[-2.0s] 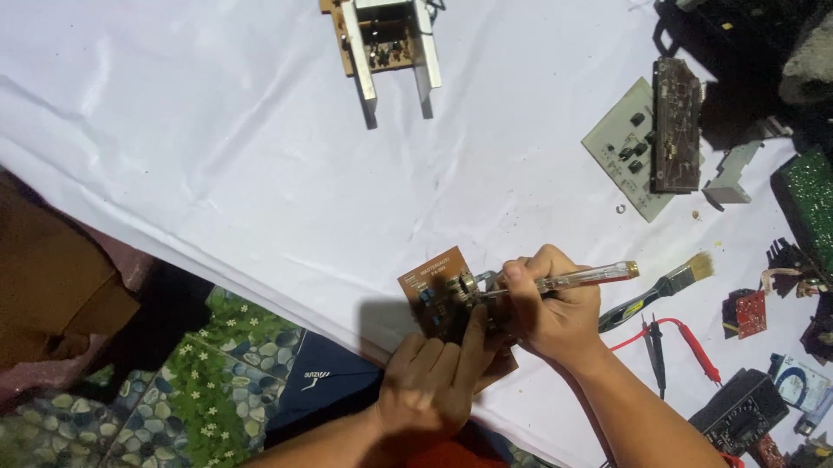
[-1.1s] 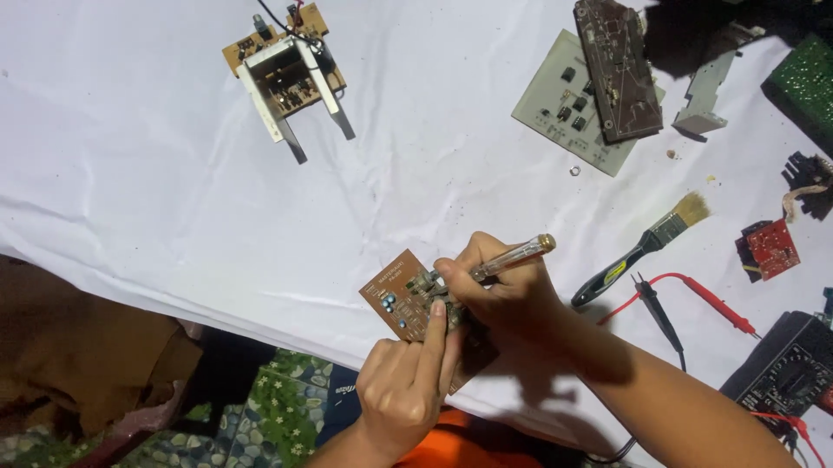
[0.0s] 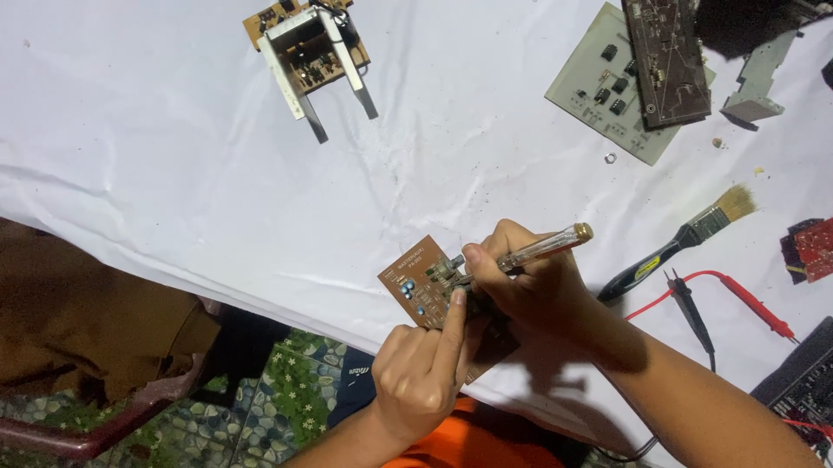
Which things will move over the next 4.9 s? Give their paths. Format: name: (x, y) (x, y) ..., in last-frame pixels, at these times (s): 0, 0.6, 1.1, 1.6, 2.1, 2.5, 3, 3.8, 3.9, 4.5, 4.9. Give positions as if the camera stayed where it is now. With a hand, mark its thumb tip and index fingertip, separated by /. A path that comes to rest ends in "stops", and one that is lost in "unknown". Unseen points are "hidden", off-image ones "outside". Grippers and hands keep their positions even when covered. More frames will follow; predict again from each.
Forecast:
clear-handled tester screwdriver: (523, 256) (521, 259) (522, 263) (526, 260) (521, 258) (520, 261) (523, 259) (528, 262) (522, 268) (543, 280) (552, 268)
left hand: (461, 327)/(461, 296) (482, 333)/(454, 294) (472, 327)/(453, 295) (474, 323)/(451, 296) (470, 324)/(452, 299) (469, 323)/(451, 299) (468, 317)/(448, 296) (469, 317)/(449, 294) (465, 320)/(448, 294) (477, 325)/(446, 294) (475, 320)/(445, 295)
right hand: (473, 253)/(497, 274) (472, 253)/(502, 273) (472, 255)/(506, 277) (480, 252)/(497, 273) (473, 253)/(495, 277) (472, 255)/(496, 277) (476, 251)/(505, 275) (483, 244)/(520, 275) (477, 247)/(516, 276) (490, 254)/(512, 283) (497, 244)/(524, 271)

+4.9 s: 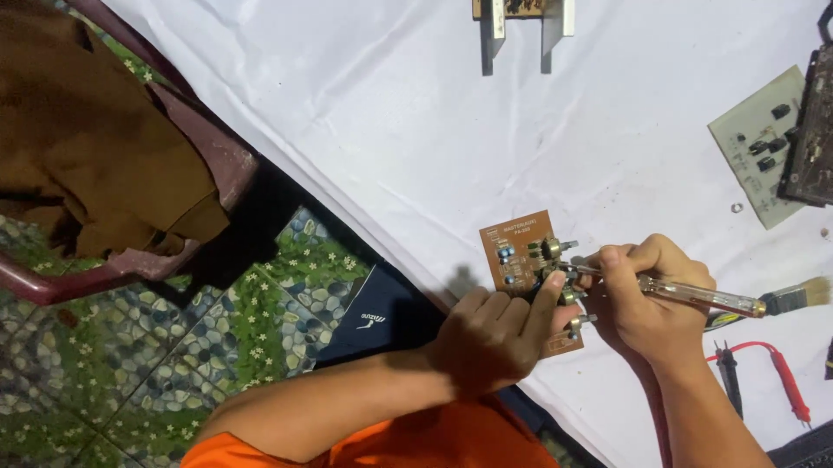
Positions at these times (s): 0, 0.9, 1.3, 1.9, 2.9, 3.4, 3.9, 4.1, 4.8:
clear-handled tester screwdriver: (661, 289) (662, 286) (662, 287) (661, 286) (651, 294) (648, 300) (643, 302) (643, 299) (653, 288)
right hand: (611, 247)/(624, 282) (617, 244)/(635, 287) (616, 243)/(632, 287) (617, 244)/(633, 288) (601, 257)/(630, 295) (595, 258)/(622, 295) (589, 271)/(621, 291) (588, 278)/(619, 292) (601, 263)/(613, 288)

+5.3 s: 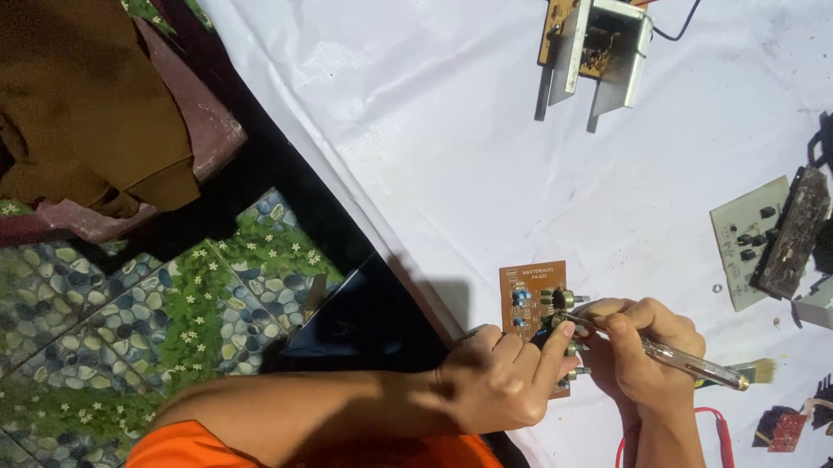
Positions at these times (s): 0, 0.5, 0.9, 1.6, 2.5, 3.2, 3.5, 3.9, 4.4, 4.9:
clear-handled tester screwdriver: (656, 348) (655, 351) (653, 355) (652, 359) (645, 368) (664, 357) (654, 360) (660, 355) (651, 383) (653, 376)
right hand: (612, 320)/(618, 343) (606, 317)/(622, 346) (603, 321)/(625, 349) (604, 327)/(628, 354) (600, 333)/(618, 354) (624, 321)/(635, 344) (607, 326)/(614, 342) (619, 324)/(617, 335) (607, 355)/(592, 328) (592, 335)/(601, 351)

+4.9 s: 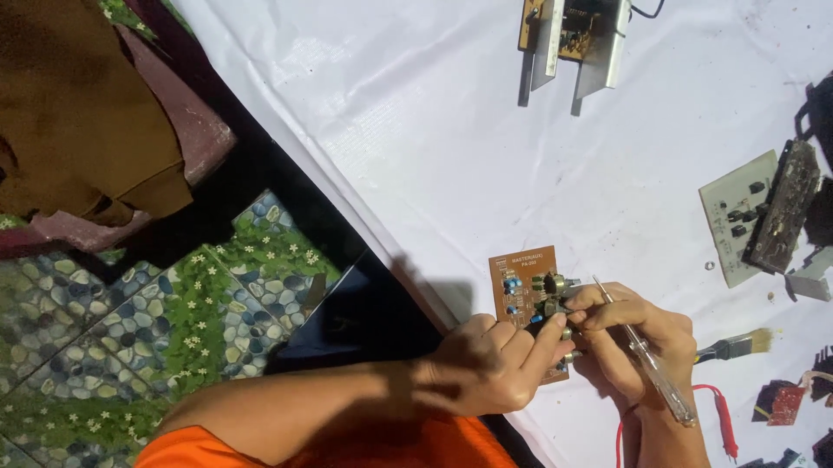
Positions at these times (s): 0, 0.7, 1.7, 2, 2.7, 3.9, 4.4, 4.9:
clear-handled tester screwdriver: (643, 354) (648, 352) (680, 354) (686, 356) (657, 333) (651, 331) (648, 335) (653, 342)
left hand: (573, 350)/(561, 312) (572, 344)/(561, 306) (576, 341)/(543, 321) (579, 345)/(560, 307) (578, 346)/(560, 307) (574, 368)/(561, 310) (560, 357)/(567, 316) (568, 348)/(571, 313)
right hand: (583, 317)/(592, 333) (572, 317)/(595, 334) (698, 330)/(632, 278) (645, 317)/(626, 318) (608, 296)/(622, 335) (607, 282)/(611, 331) (609, 284)/(632, 336) (618, 291)/(644, 340)

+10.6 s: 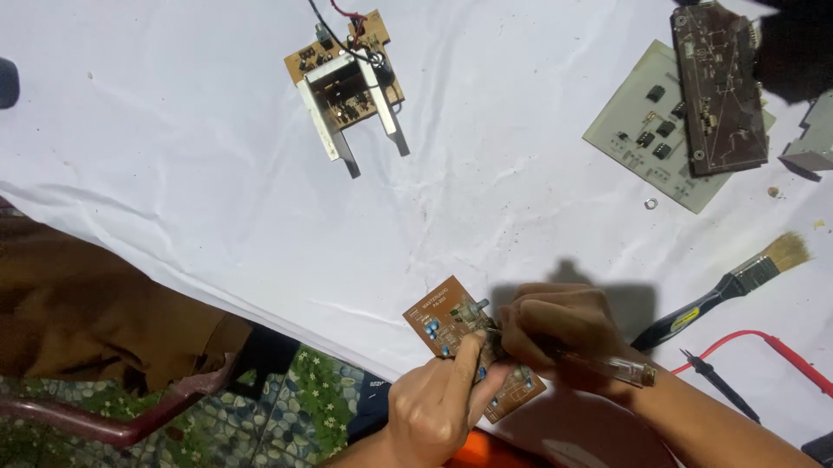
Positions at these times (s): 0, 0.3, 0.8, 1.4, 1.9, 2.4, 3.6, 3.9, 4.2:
clear-handled tester screwdriver: (575, 358) (580, 352) (570, 346) (557, 338) (555, 337) (560, 346) (561, 345) (571, 349) (574, 354)
right hand: (550, 318)/(550, 366) (510, 309)/(546, 344) (497, 312)/(542, 346) (489, 303)/(551, 340) (492, 300)/(550, 334) (499, 303)/(556, 334) (498, 303)/(549, 336) (501, 309)/(557, 348) (506, 331)/(551, 361)

